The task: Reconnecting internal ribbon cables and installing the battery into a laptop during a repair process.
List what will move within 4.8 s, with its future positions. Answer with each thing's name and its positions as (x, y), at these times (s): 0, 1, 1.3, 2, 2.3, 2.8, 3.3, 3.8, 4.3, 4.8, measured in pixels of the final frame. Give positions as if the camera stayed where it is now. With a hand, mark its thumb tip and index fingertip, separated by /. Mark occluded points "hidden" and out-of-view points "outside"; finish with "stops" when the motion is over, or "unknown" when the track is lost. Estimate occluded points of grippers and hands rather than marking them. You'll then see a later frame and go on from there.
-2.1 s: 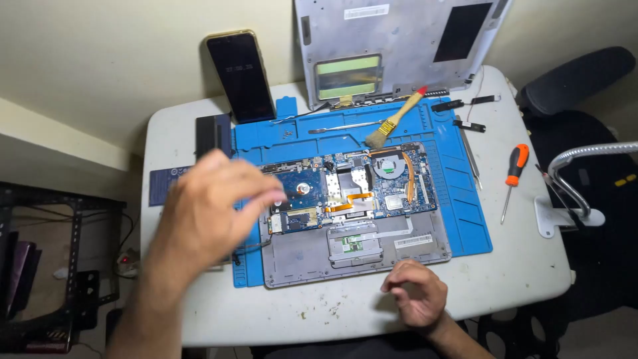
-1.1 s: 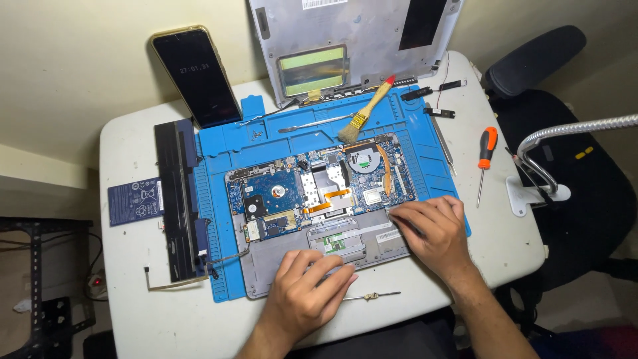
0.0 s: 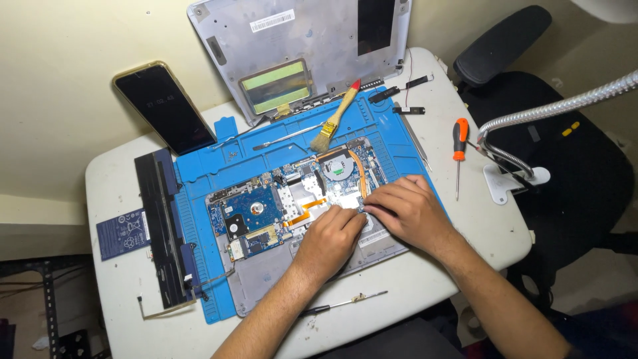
white flat ribbon cable: (369, 225) (368, 226) (369, 226) (369, 224) (370, 224) hidden hidden hidden (365, 229) (357, 233)
left hand: (361, 222)/(362, 220) (360, 220)/(364, 217) (360, 218)/(364, 214) (368, 222)/(369, 221) (368, 222)/(369, 222) (371, 221)/(369, 220) (367, 222)/(368, 220) (366, 218)/(365, 218) (354, 219)/(356, 214) (291, 205)/(288, 208)
right hand: (368, 206)/(366, 203) (375, 196)/(374, 193) (380, 197)/(380, 194) (381, 201)/(384, 198) (380, 202)/(384, 198) (380, 204)/(384, 199) (380, 204)/(383, 198) (375, 215)/(367, 206) (369, 212)/(360, 203) (368, 219)/(367, 221)

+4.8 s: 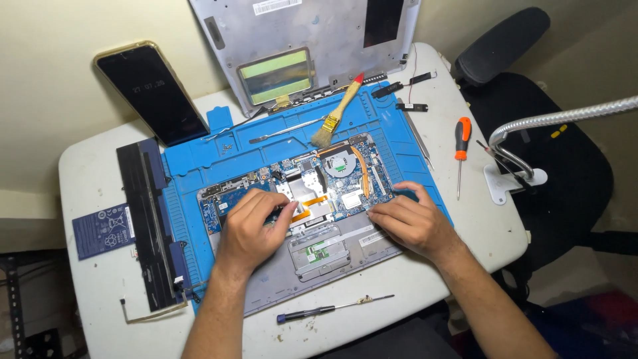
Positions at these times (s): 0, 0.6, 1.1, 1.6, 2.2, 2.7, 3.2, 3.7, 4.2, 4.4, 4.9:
left hand: (295, 202)/(291, 205) (300, 212)/(291, 211) (302, 213)/(295, 210) (304, 214)/(295, 210) (305, 216)/(300, 210) (306, 217)/(301, 211) (300, 218)/(292, 216) (256, 221)/(260, 204) (277, 183)/(282, 167) (281, 176)/(280, 166) (272, 176)/(273, 173)
right hand: (373, 218)/(371, 219) (371, 216)/(370, 219) (370, 216)/(370, 220) (371, 214)/(372, 219) (370, 212)/(368, 216) (368, 213)/(367, 218) (370, 216)/(362, 208) (370, 221)/(365, 210) stops

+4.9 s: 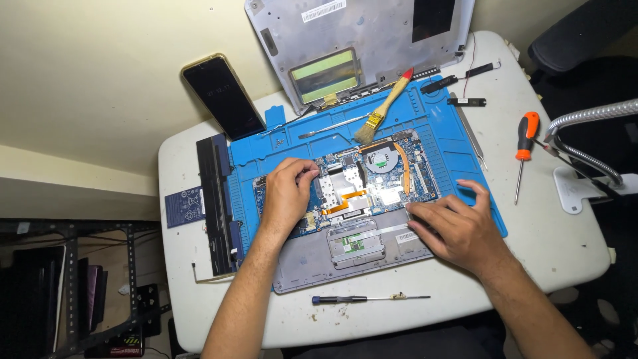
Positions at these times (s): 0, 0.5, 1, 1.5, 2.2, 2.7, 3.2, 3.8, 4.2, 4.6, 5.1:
left hand: (315, 170)/(316, 168) (316, 173)/(315, 174) (317, 169)/(316, 171) (313, 176)/(315, 178) (315, 177)/(314, 178) (315, 174)/(314, 176) (316, 174)/(315, 175) (316, 173)/(311, 172) (296, 184)/(308, 178) (294, 189)/(306, 182) (294, 191)/(306, 185)
right hand: (411, 220)/(406, 209) (412, 221)/(409, 210) (412, 221)/(409, 210) (412, 224)/(409, 212) (348, 190)/(336, 179) (348, 179)/(323, 172) (346, 178)/(326, 170) (344, 175)/(330, 170) (321, 173)/(324, 168) (319, 171)/(319, 167) (321, 173)/(320, 172)

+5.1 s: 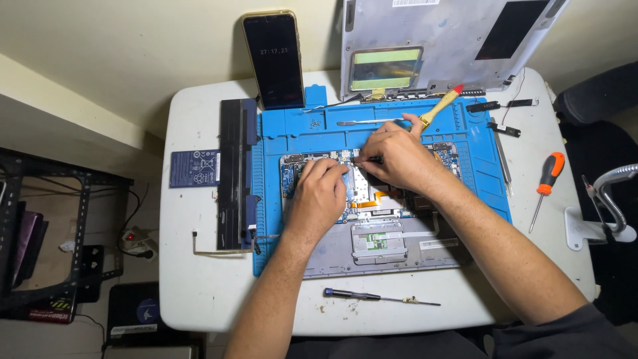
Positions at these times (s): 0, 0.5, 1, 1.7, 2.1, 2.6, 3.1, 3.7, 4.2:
small black wired laptop speaker: (506, 131) (506, 131) (506, 131) (507, 126) (545, 122) (545, 157) (534, 157) (538, 163) (526, 179)
small black wired laptop speaker: (482, 107) (482, 107) (482, 107) (482, 107) (482, 107) (482, 107) (482, 107) (506, 95) (531, 81)
gray laptop bottom cover: (444, 45) (444, 45) (444, 45) (444, 45) (444, 45) (444, 45) (436, 30) (429, 17) (422, 24)
left hand: (335, 176)/(349, 173) (336, 175)/(348, 169) (342, 174)/(349, 169) (348, 178)/(350, 166) (348, 178)/(350, 166) (366, 60)/(345, 37) (358, 24)/(356, 17) (333, 19)/(337, 18) (334, 31)/(336, 31)
right hand: (362, 165)/(362, 163) (363, 165)/(361, 163) (372, 161)/(373, 147) (500, 130)/(504, 125) (541, 133)/(542, 130) (547, 166)/(535, 162) (534, 164)/(533, 162) (535, 172)/(530, 168) (527, 189)/(517, 182)

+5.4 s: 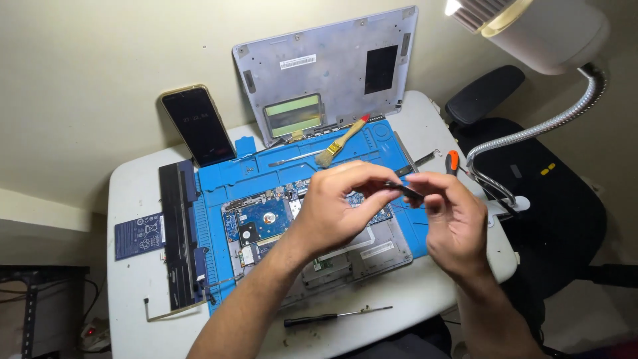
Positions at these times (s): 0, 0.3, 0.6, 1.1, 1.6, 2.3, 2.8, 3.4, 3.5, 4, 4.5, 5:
small black wired laptop speaker: (404, 190) (316, 181) (274, 193) (243, 222) (240, 281) (243, 286) (248, 287) (243, 287) (239, 291) stops
small black wired laptop speaker: (405, 171) (396, 174) (394, 174) (391, 185) (383, 246) (392, 232) (393, 230) (394, 230) (396, 231) (400, 233) stops
left hand: (395, 190)/(402, 177) (306, 190)/(307, 186) (268, 206)/(264, 201) (232, 237)/(229, 238) (232, 292)/(230, 282) (239, 300)/(225, 289) (246, 303)/(233, 292) (242, 305)/(227, 295) (238, 308)/(223, 299) (239, 314)/(225, 303) stops
right hand: (427, 193)/(406, 181) (422, 178)/(410, 170) (406, 180)/(404, 161) (403, 177)/(396, 178) (384, 236)/(384, 232) (389, 237)/(400, 223) (389, 234)/(404, 223) (390, 235)/(394, 223) (391, 234)/(392, 223) stops

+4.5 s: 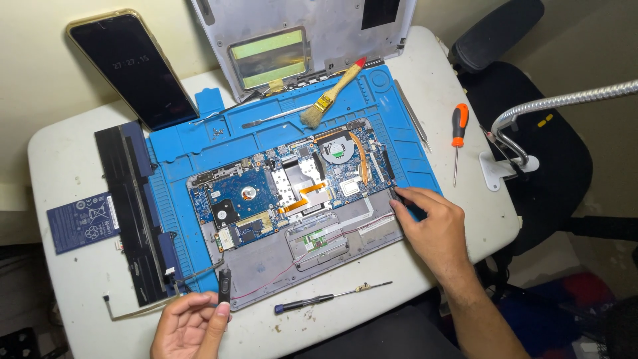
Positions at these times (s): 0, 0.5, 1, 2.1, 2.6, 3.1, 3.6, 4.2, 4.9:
small black wired laptop speaker: (409, 205) (408, 208) (400, 206) (396, 204) stops
left hand: (227, 307)/(209, 296) (229, 307)/(212, 293) (226, 300)/(207, 292) (222, 296)/(212, 295) (223, 297)/(211, 297) (224, 296)/(214, 296) (224, 294)/(217, 295) (219, 295)/(216, 287) (229, 294)/(223, 284)
right hand: (393, 204)/(397, 188) (392, 207)/(394, 193) (416, 208)/(394, 194) (400, 219)/(391, 201) (359, 248)/(345, 224) (352, 249)/(345, 233) (353, 249)/(348, 237) stops

